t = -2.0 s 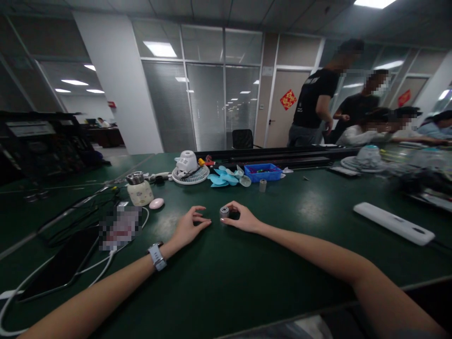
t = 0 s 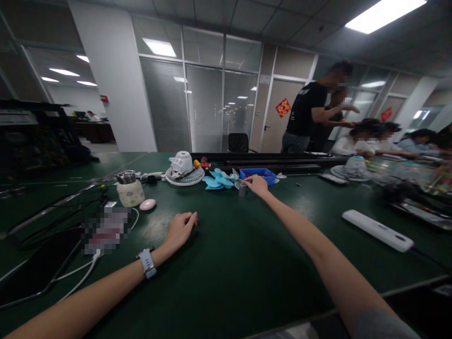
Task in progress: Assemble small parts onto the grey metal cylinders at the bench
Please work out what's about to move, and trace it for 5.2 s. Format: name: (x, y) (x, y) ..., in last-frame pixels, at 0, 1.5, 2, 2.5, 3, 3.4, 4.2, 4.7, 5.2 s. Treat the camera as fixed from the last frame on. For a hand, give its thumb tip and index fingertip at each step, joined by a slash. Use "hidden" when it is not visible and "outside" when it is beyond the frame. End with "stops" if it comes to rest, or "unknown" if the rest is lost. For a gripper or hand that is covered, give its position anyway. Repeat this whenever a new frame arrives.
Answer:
grey metal cylinder: hidden (217, 217) (217, 217) (216, 218) (233, 198) (258, 189) stops
small dark metal part: hidden hidden hidden hidden (203, 225) (203, 225) (206, 224) (207, 224) (258, 184)
left hand: (197, 213)/(196, 227) (209, 218)/(205, 202) (216, 209)/(209, 199) (205, 223)/(201, 214) (198, 210)/(192, 206) stops
right hand: (243, 181)/(244, 181) (212, 227)/(211, 203) (213, 227)/(213, 208) (213, 229)/(212, 212) (228, 203)/(231, 189) (255, 190)/(259, 182) (205, 240)/(197, 226) (212, 228)/(206, 225) (259, 184)/(257, 179)

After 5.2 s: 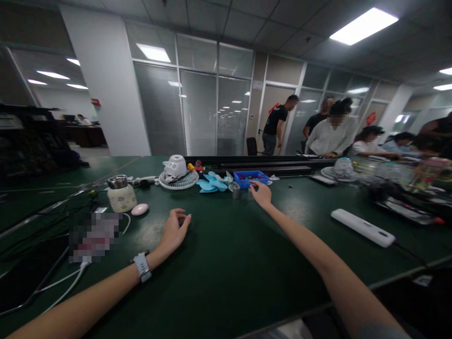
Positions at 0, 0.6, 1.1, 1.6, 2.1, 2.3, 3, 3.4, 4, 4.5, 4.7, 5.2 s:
grey metal cylinder: (236, 193) (236, 193) (234, 194) (217, 216) (217, 216) (215, 216) (227, 194) stops
left hand: (191, 214)/(184, 211) (191, 214)/(184, 211) (192, 214)/(185, 211) (215, 210)/(211, 198) (216, 209)/(211, 197) (205, 215)/(199, 204) (202, 228)/(197, 220) (204, 228)/(198, 220) (191, 212)/(187, 215) stops
right hand: (252, 185)/(250, 180) (245, 188)/(248, 183) (231, 192)/(236, 192) (212, 224)/(219, 216) (212, 225)/(218, 217) (210, 225)/(218, 216) (222, 195)/(228, 192) (222, 195)/(229, 186) (201, 234)/(198, 232) (232, 183)/(229, 183) stops

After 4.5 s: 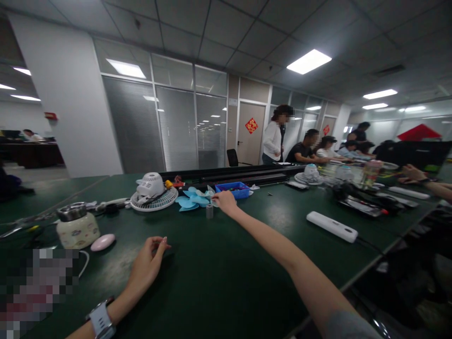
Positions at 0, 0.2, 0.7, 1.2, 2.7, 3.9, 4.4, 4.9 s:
grey metal cylinder: (234, 205) (234, 205) (234, 205) (234, 205) (225, 212) (198, 239) stops
left hand: (167, 238)/(165, 241) (168, 238)/(165, 241) (168, 239)/(165, 241) (168, 239)/(165, 241) (170, 242)/(166, 241) (198, 231)/(193, 225) (180, 251)/(173, 242) (183, 254)/(176, 242)
right hand: (213, 199)/(210, 199) (212, 202)/(210, 202) (211, 202)/(209, 201) (209, 205)/(207, 205) (220, 217)/(221, 209) (190, 253)/(191, 240) stops

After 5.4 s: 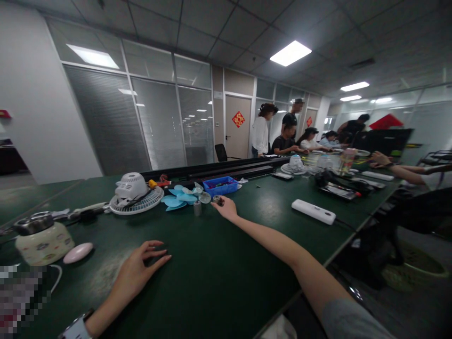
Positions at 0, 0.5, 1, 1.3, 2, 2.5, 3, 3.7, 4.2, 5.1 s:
grey metal cylinder: (198, 209) (198, 209) (198, 209) (198, 209) (198, 209) (198, 209) (198, 209) (198, 209) (198, 209) (187, 216)
left hand: (169, 256)/(163, 245) (169, 256)/(161, 247) (169, 256)/(161, 247) (163, 248)/(157, 246) (150, 241)/(147, 244) (152, 241)/(147, 244) (152, 242)/(149, 244) (154, 243)/(150, 244) stops
right hand: (212, 204)/(214, 200) (212, 207)/(216, 203) (221, 202)/(224, 198) (218, 203)/(223, 191) (166, 259)/(158, 252) (187, 226)/(181, 223) (225, 193)/(223, 192) (225, 196)/(222, 194) (198, 203)/(198, 197) (184, 224)/(183, 208)

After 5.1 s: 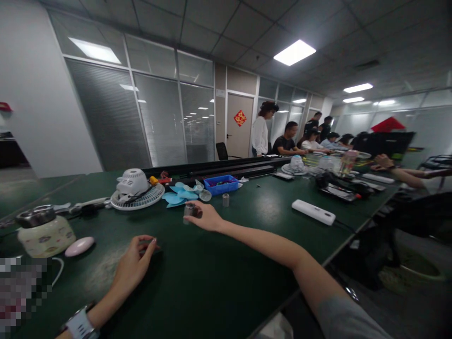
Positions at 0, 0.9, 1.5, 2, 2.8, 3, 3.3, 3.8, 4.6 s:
grey metal cylinder: (189, 213) (179, 250) (174, 250) (174, 252) (231, 193) (244, 199) stops
small dark metal part: hidden hidden hidden hidden (158, 263) (158, 263) (158, 263) (204, 223) (240, 192)
left hand: (158, 239)/(153, 240) (177, 245)/(169, 230) (161, 250)/(151, 235) (163, 262)/(157, 248) (150, 249)/(148, 249) (149, 249)/(146, 248) (138, 246)/(124, 245) (136, 247)/(118, 247) (144, 246)/(125, 246)
right hand: (185, 221)/(185, 205) (173, 270)/(178, 238) (174, 271)/(175, 240) (173, 272)/(171, 246) (228, 197)/(230, 193) (239, 199)/(241, 195) (239, 196)/(246, 187) (158, 270)/(156, 258) (243, 191)/(242, 192)

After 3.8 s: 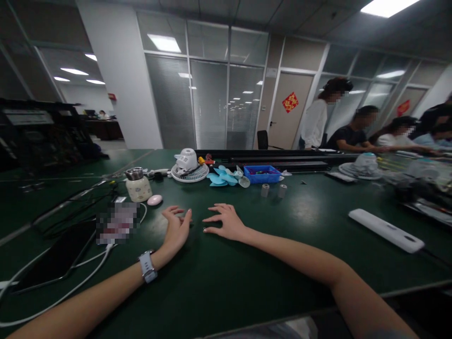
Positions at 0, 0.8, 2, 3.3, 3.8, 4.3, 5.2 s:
grey metal cylinder: (265, 190) (265, 190) (266, 189) (223, 222) (223, 223) (223, 221) (236, 205)
small dark metal part: (243, 206) (282, 185) hidden hidden hidden hidden hidden
left hand: (190, 210)/(178, 206) (195, 211)/(183, 207) (198, 213)/(185, 208) (216, 217)/(216, 210) (224, 215)/(222, 211) (204, 224)/(198, 215) (207, 220)/(198, 211)
right hand: (204, 232)/(202, 222) (285, 184)/(284, 184) (261, 187)/(263, 180) (220, 235)/(220, 203) (220, 236)/(220, 205) (220, 235)/(220, 205) (239, 198)/(235, 208)

